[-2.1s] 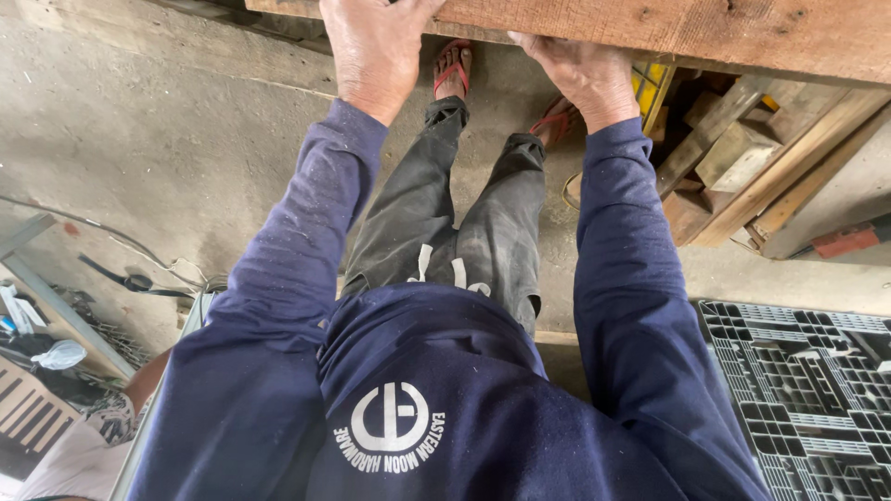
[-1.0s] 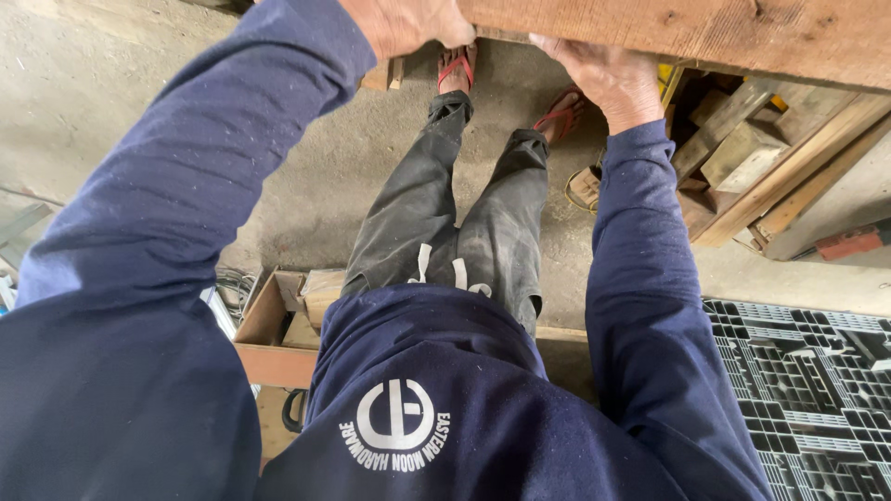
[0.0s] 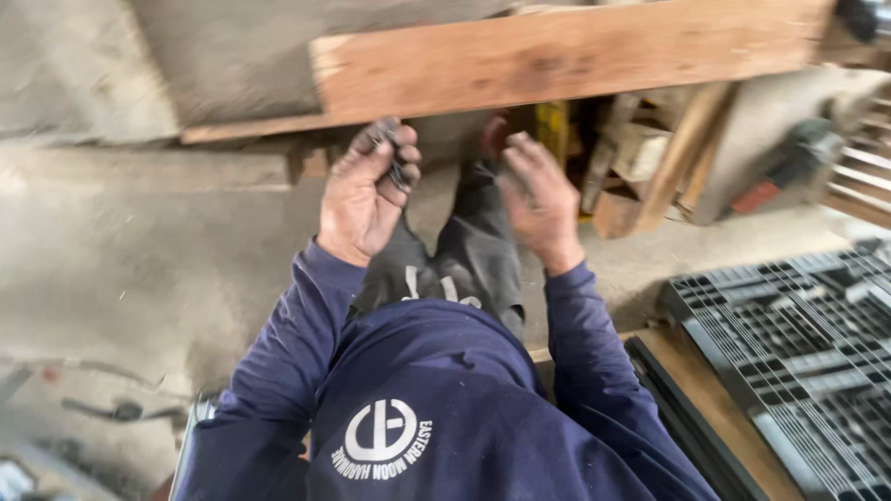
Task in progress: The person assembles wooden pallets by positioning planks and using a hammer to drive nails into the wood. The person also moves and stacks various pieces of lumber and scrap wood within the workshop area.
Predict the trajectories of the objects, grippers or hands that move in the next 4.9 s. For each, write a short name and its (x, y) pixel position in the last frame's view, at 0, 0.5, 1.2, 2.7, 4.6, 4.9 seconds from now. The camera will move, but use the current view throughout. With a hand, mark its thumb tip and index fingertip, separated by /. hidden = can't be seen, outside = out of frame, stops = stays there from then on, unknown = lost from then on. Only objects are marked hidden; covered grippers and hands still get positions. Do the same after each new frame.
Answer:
claw hammer: hidden outside outside (467, 155) (469, 155) (764, 340)
bunch of nails: (393, 156) (574, 67) (494, 97) hidden hidden hidden
left hand: (382, 147)/(390, 126) (580, 43)/(582, 36) (503, 93)/(502, 91) (425, 75)/(411, 67) (372, 1)/(372, 22) outside/(361, 12)
right hand: (500, 176)/(507, 144) outside outside (467, 229)/(479, 226) (487, 224)/(493, 220) (592, 270)/(588, 224)

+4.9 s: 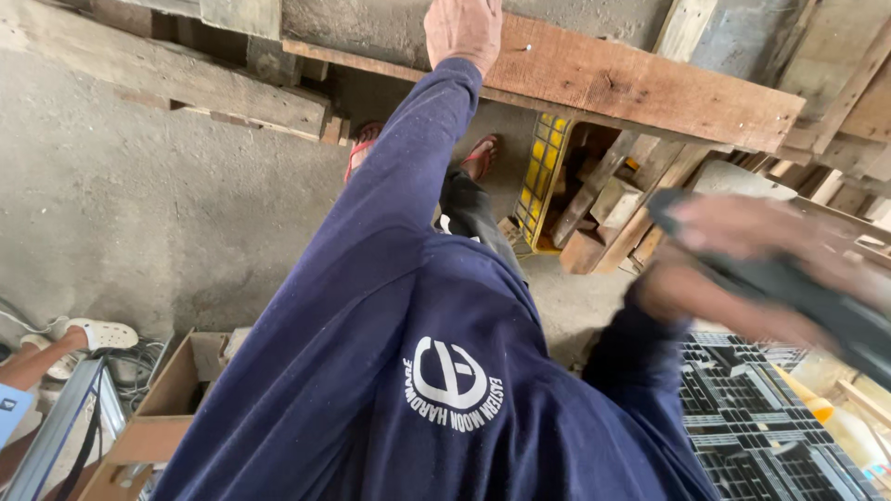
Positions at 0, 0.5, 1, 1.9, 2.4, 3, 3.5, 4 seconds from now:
claw hammer: (794, 285) (833, 287) (576, 112) (543, 129) (543, 133) (551, 151) (567, 142) (749, 306)
right hand: (665, 228)/(668, 194) (709, 259)/(699, 202) (542, 176)/(541, 183) (520, 174)/(521, 180) (521, 185)/(520, 192) (517, 205)/(521, 204) (529, 212)/(532, 214) (657, 281)/(632, 230)

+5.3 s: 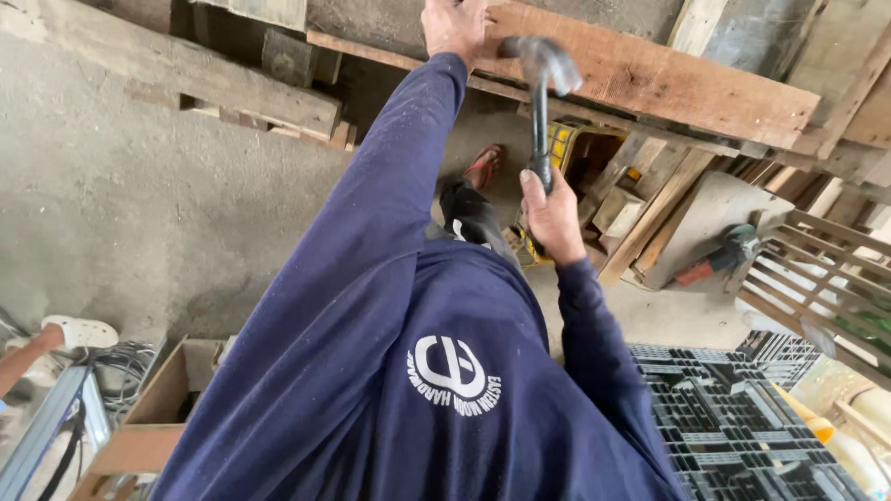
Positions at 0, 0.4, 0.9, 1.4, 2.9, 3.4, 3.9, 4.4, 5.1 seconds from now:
reddish wooden plank: (633, 75) (633, 75) (633, 75) (633, 75) (625, 94) (613, 101) (621, 104) (615, 108) (572, 98)
claw hammer: (539, 118) (552, 121) (543, 132) (594, 162) hidden hidden hidden hidden hidden
left hand: outside/(472, 2) (393, 53)/(411, 73) (414, 85)/(436, 98) (440, 100)/(446, 112) (611, 113)/(605, 75) unknown
right hand: (526, 172)/(530, 182) (522, 177)/(521, 181) (512, 179)/(513, 180) (555, 196)/(554, 196) (621, 131)/(655, 103) (616, 130)/(636, 124) (684, 122)/(660, 132) (666, 133)/(659, 112) (633, 124)/(631, 132)

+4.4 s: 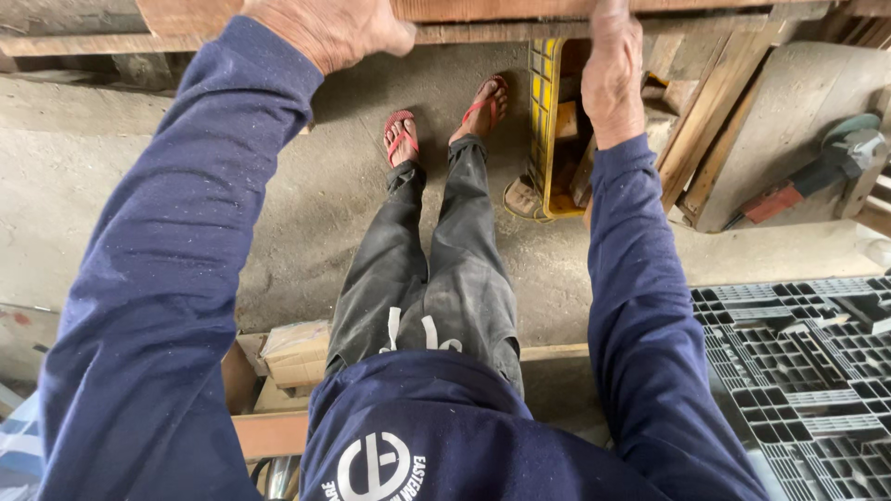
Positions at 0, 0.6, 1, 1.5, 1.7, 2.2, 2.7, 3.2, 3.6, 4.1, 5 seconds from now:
reddish wooden plank: (501, 7) (467, 6) (488, 6) (479, 9) (463, 15) (460, 7) (461, 6) (467, 10) (459, 12) (453, 10) (480, 10)
left hand: (414, 37)/(380, 23) (422, 110)/(415, 106) unknown
right hand: (599, 23)/outside (573, 17)/(576, 30) (488, 125)/(483, 73) (372, 39)/(360, 21) (378, 70)/(362, 38) (621, 24)/(617, 6) (609, 6)/(602, 16) (607, 10)/(596, 13) (607, 11)/(596, 14) (600, 19)/(587, 5) (536, 52)/(548, 8)

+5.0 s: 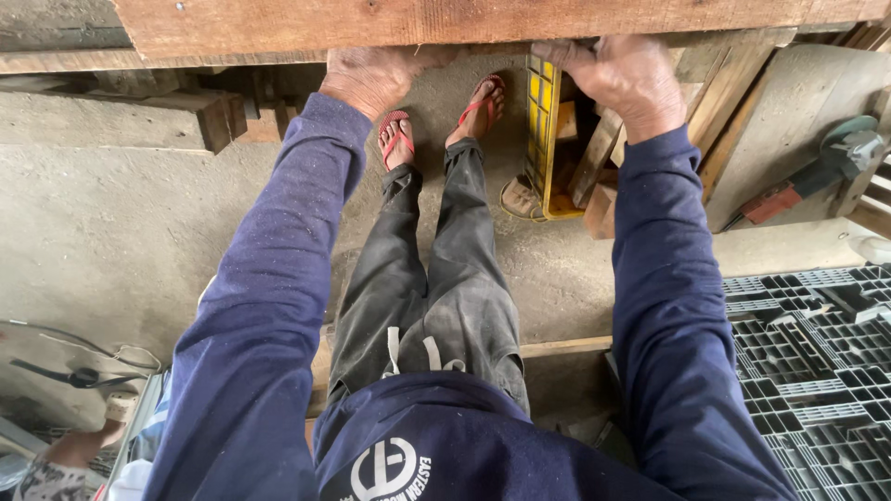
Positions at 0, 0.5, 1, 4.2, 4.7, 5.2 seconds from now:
reddish wooden plank: (494, 19) (495, 22) (498, 23) outside stops
claw hammer: hidden hidden hidden hidden outside (839, 21)
bunch of nails: hidden hidden hidden hidden (506, 122) outside
left hand: (444, 60)/(448, 34) (454, 58)/(433, 24) (450, 55)/(430, 17) unknown
right hand: (553, 63)/(564, 16) (552, 56)/(565, 18) (552, 54)/(564, 24) (515, 225)/(511, 207) outside unknown

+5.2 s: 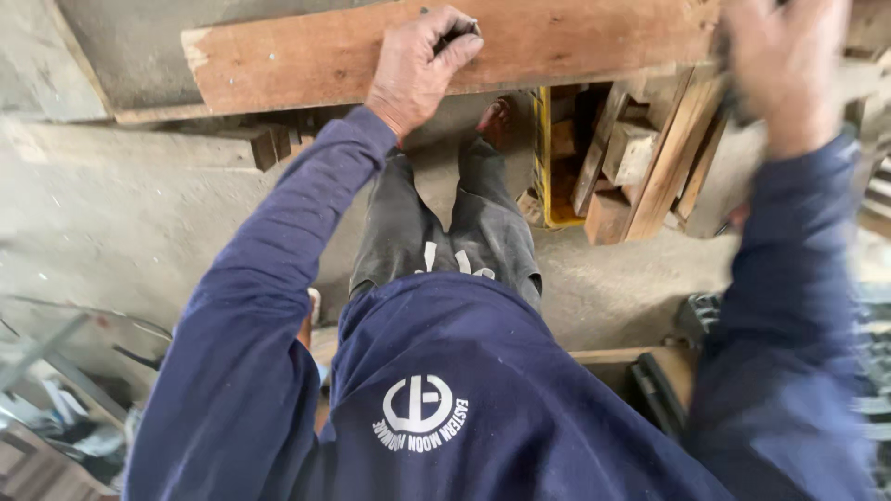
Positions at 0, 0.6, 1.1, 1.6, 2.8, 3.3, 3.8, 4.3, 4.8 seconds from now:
claw hammer: (656, 62) (510, 194) (499, 164) (660, 371) (781, 469) (555, 202) (494, 144) (453, 155) (437, 153)
bunch of nails: (457, 36) (465, 47) (465, 53) (433, 19) outside (397, 9) (397, 21) (344, 69) (347, 114)
left hand: (477, 39)/(471, 34) (481, 56)/(483, 43) (477, 63)/(481, 50) (449, 17)/(447, 19) outside outside/(415, 1) outside (334, 26)/(347, 36) (335, 76)/(348, 79)

